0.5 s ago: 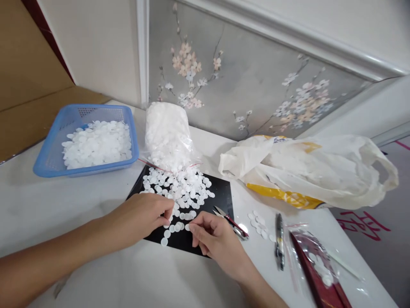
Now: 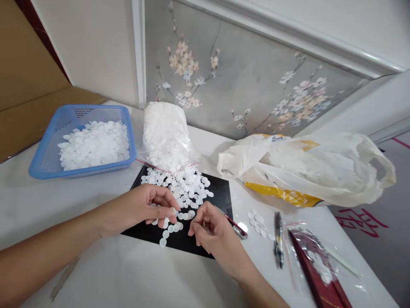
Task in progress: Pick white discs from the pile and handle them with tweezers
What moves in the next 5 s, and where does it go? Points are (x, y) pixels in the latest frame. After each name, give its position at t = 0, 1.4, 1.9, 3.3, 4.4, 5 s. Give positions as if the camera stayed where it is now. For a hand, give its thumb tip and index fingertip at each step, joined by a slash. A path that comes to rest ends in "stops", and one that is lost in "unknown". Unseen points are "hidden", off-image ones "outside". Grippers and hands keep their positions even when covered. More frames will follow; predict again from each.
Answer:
small white disc: hidden (186, 229) (192, 241) (171, 230) hidden hidden
small white disc: hidden hidden hidden hidden (184, 225) (177, 228)
left hand: (179, 212)/(176, 211) (178, 200)/(159, 212) (168, 219)/(166, 224) (165, 178)/(148, 200) (150, 220)/(151, 226) (152, 187)/(136, 204)
right hand: (190, 223)/(194, 224) (190, 218)/(193, 230) (200, 232)/(197, 234) (175, 232)/(175, 234) (176, 229)/(175, 232) (177, 226)/(183, 232)

